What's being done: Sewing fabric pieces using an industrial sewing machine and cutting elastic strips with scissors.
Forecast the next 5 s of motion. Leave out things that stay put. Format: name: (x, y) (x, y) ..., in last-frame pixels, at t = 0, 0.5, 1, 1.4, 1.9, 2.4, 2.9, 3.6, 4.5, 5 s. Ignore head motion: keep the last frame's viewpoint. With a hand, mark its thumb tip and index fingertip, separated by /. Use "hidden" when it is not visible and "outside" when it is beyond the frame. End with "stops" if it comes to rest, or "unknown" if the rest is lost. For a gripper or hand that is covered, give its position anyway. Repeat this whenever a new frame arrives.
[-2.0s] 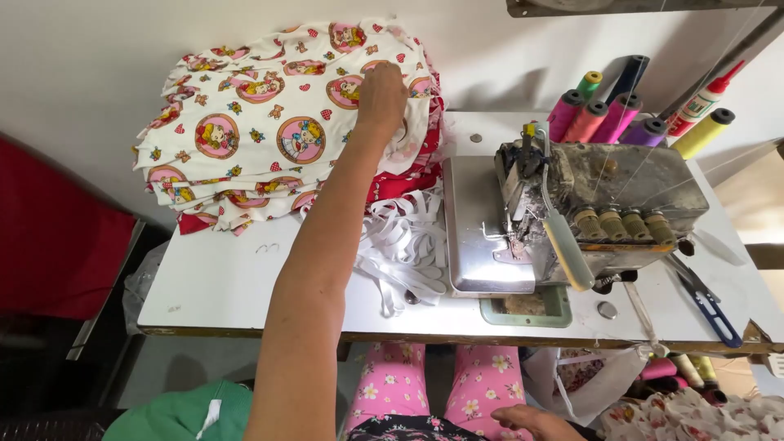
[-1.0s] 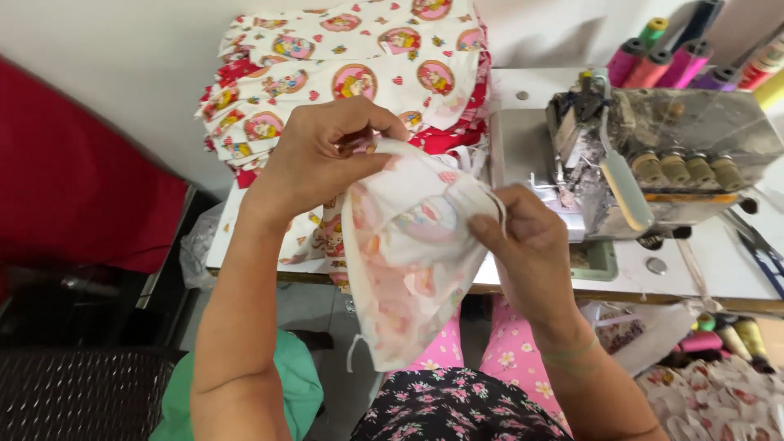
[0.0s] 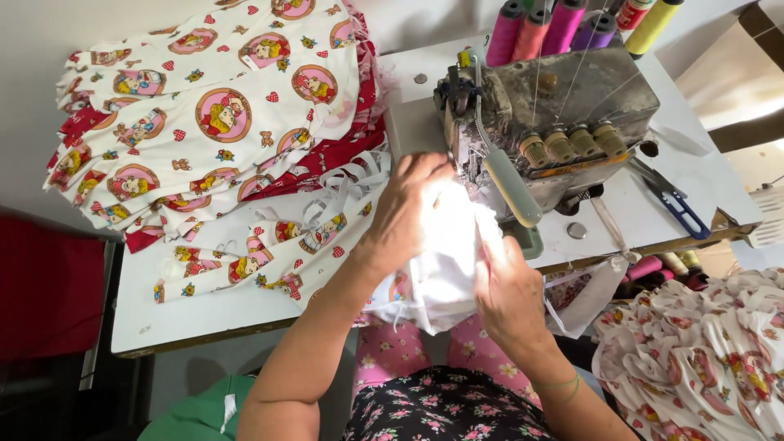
white cartoon-print fabric piece: (368, 251) (371, 248) (374, 232) (365, 243) (365, 243) (365, 243) (365, 243) (377, 233) (379, 237) (395, 244)
white elastic loop: (680, 138) (680, 138) (695, 107) (720, 173) (479, 284) (475, 285) (480, 267) (480, 255) (478, 249) (479, 242)
left hand: (445, 191)/(451, 191) (453, 174)/(460, 167) (462, 169)/(465, 156) (453, 202)/(455, 204) (475, 300)/(480, 282) (437, 256)/(443, 260) (455, 234)/(449, 235) (470, 240)/(472, 240) (442, 221)/(459, 203) (440, 193)/(459, 163)
right hand: (484, 259)/(479, 234) (550, 225)/(549, 218) (649, 124)/(652, 125) (705, 170)/(708, 178) (474, 297)/(473, 300) (495, 272)/(495, 275) (501, 244)/(498, 238) (494, 259)/(490, 253) (494, 261)/(493, 280) (500, 268)/(503, 290)

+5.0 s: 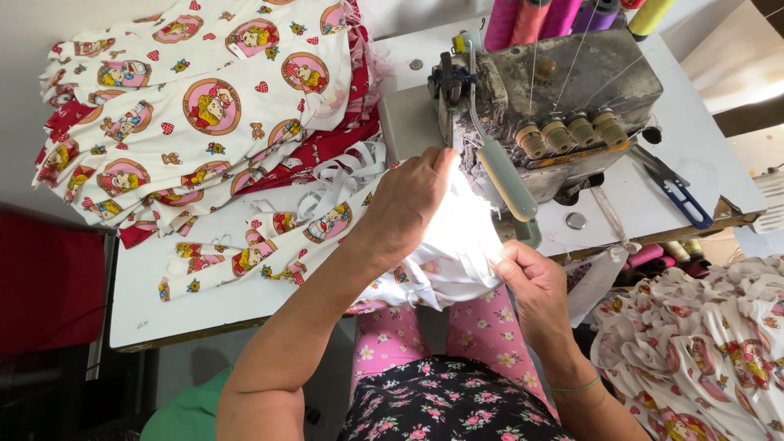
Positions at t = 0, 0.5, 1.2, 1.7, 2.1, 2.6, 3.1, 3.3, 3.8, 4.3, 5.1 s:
white cartoon-print fabric piece: (386, 239) (384, 233) (385, 231) (385, 230) (376, 234) (337, 243) (334, 245) (338, 241) (338, 250) (336, 255) (357, 248)
white elastic loop: (472, 235) (471, 241) (481, 222) (474, 221) (471, 211) (455, 235) (451, 260) (449, 257) (453, 251) (455, 252) (462, 232)
left hand: (432, 186)/(450, 155) (420, 203)/(431, 203) (431, 171)/(442, 166) (440, 149)/(441, 153) (438, 137)/(438, 133) (449, 263)/(449, 247) (396, 255)/(400, 267) (400, 268)/(397, 265) (397, 273)/(413, 285) (447, 298)/(445, 295) (422, 263)/(403, 265)
right hand: (493, 262)/(495, 285) (502, 270)/(526, 297) (506, 253)/(525, 260) (491, 252)/(516, 259) (474, 233)/(496, 242) (452, 235)/(446, 223) (452, 305)/(450, 300) (439, 306)/(449, 291) (461, 290)/(469, 292) (434, 335)/(435, 290) (462, 258)/(463, 282)

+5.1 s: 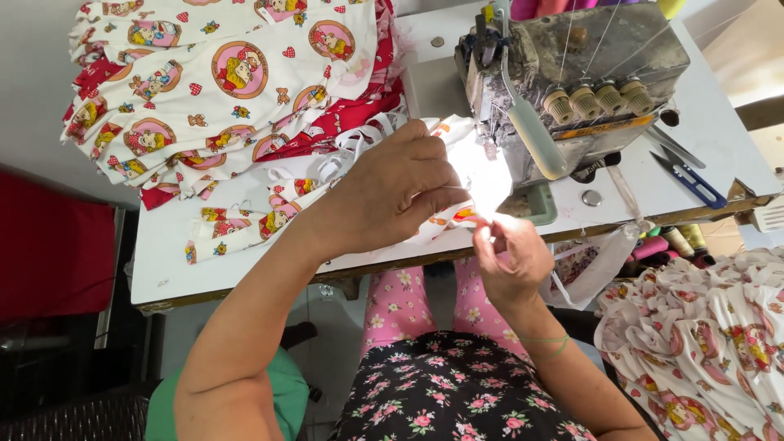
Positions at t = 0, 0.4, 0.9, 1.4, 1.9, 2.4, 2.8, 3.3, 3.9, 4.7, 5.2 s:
white cartoon-print fabric piece: (398, 190) (394, 211) (392, 210) (385, 187) (391, 194) (389, 181) (378, 169) (378, 173) (383, 213) (394, 196) (391, 184)
white elastic loop: (490, 192) (485, 209) (497, 201) (476, 208) (498, 216) (501, 209) (496, 189) (491, 177) (483, 220) (502, 208) (503, 202)
left hand: (468, 197)/(446, 203) (438, 166)/(416, 176) (431, 170)/(415, 174) (459, 242)/(458, 260) (469, 228)/(468, 231) (464, 219)/(462, 223) (443, 197)/(449, 203) (448, 180)/(438, 189) (487, 304)/(482, 307) (486, 241)/(469, 246) (479, 239)/(469, 243)
right hand: (489, 218)/(489, 241) (482, 274)/(478, 265) (490, 245)/(492, 245) (492, 197)/(476, 191) (509, 251)/(502, 262) (504, 269)/(507, 263) (500, 242)/(509, 237) (498, 178)/(496, 182) (502, 251)/(490, 258) (519, 268)/(512, 265) (520, 271)/(511, 268)

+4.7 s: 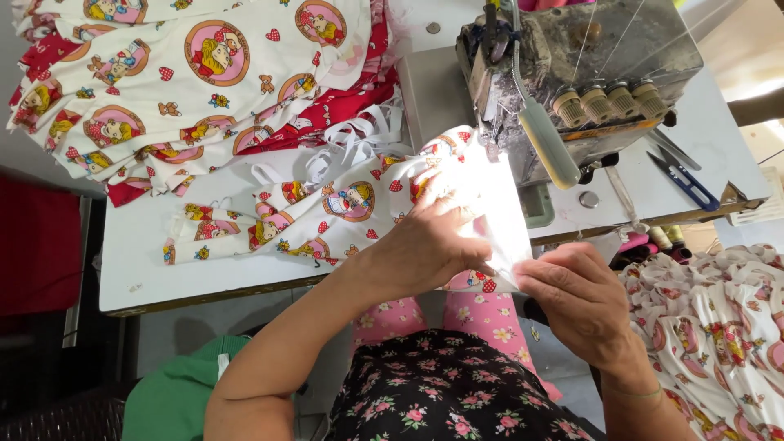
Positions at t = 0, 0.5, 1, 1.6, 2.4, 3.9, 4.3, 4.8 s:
white cartoon-print fabric piece: (392, 211) (389, 201) (379, 187) (381, 203) (391, 198) (378, 200) (404, 224) (397, 216)
white elastic loop: (506, 220) (507, 213) (501, 187) (496, 194) (498, 192) (473, 185) (495, 239) (495, 213)
left hand: (490, 256)/(470, 259) (480, 252)/(469, 256) (448, 219)/(464, 213) (490, 244)/(488, 262) (511, 246)/(505, 233) (417, 222)/(419, 216) (483, 331)/(467, 334) (494, 238)/(483, 230)
right hand: (524, 286)/(516, 282) (525, 289)/(515, 285) (506, 232)/(506, 229) (499, 181)/(497, 186) (510, 227)/(507, 241) (501, 198)/(499, 198) (507, 231)/(514, 223) (498, 189)/(517, 176)

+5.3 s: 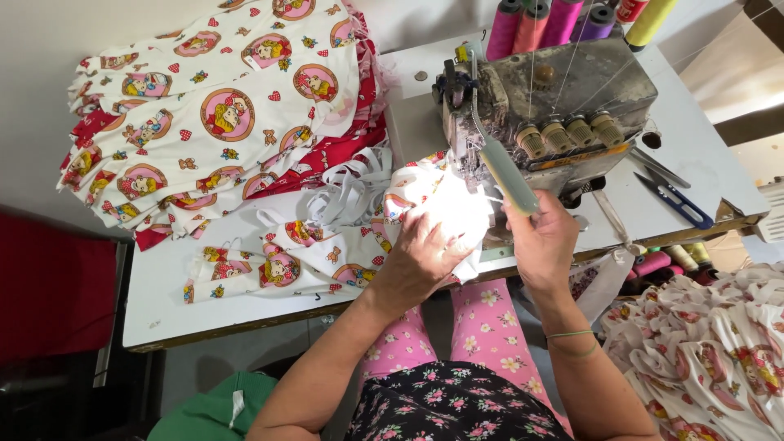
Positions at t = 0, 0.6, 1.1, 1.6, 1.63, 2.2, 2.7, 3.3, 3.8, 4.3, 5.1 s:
white cartoon-print fabric piece: (386, 233) (388, 235) (389, 238) (391, 236) (392, 236) (387, 234) (381, 230) (379, 229) (381, 233) (370, 237) (344, 252)
white elastic loop: (478, 220) (480, 228) (484, 233) (478, 230) (478, 231) (473, 222) (474, 213) (478, 219) (476, 221) (469, 226) (422, 252)
left hand: (462, 244)/(472, 240) (446, 222)/(448, 231) (484, 275)/(487, 280) (474, 273)/(492, 275) (472, 273)/(490, 275) (476, 266)/(481, 267) (473, 228)/(475, 219) (402, 229)/(408, 202) (399, 196)/(395, 192) (400, 219)/(383, 224) (380, 286)/(386, 311)
right hand: (510, 202)/(512, 201) (476, 252)/(479, 247) (472, 268)/(472, 273) (475, 271)/(473, 279) (475, 272)/(474, 279) (470, 258)/(468, 265) (479, 236)/(489, 229) (472, 251)/(475, 250) (465, 262)/(469, 252) (464, 279)/(470, 274) (449, 226)/(439, 216)

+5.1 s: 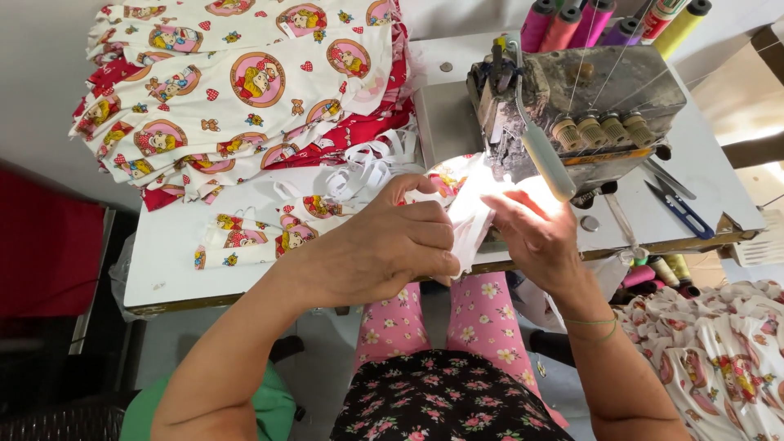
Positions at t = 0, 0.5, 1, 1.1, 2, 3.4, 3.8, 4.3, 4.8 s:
white cartoon-print fabric piece: (392, 220) (404, 221) (406, 215) (402, 217) (417, 222) (424, 239) (425, 233) (431, 221) (425, 207)
white elastic loop: (472, 227) (499, 223) (470, 232) (466, 243) (509, 224) (489, 248) (496, 231) (511, 226) (510, 208)
left hand: (439, 251)/(442, 277) (476, 259)/(475, 263) (451, 281)/(454, 296) (443, 284)/(447, 294) (464, 246)/(459, 240) (513, 342)/(496, 345) (518, 328)/(501, 326) (481, 249)/(455, 239) (483, 222)/(460, 205)
right hand: (489, 208)/(483, 196) (517, 254)/(508, 257) (501, 224)/(497, 235) (495, 230)/(490, 239) (511, 271)/(506, 275) (503, 215)/(502, 215) (512, 285)/(496, 290) (529, 288)/(516, 284) (526, 259)/(521, 256)

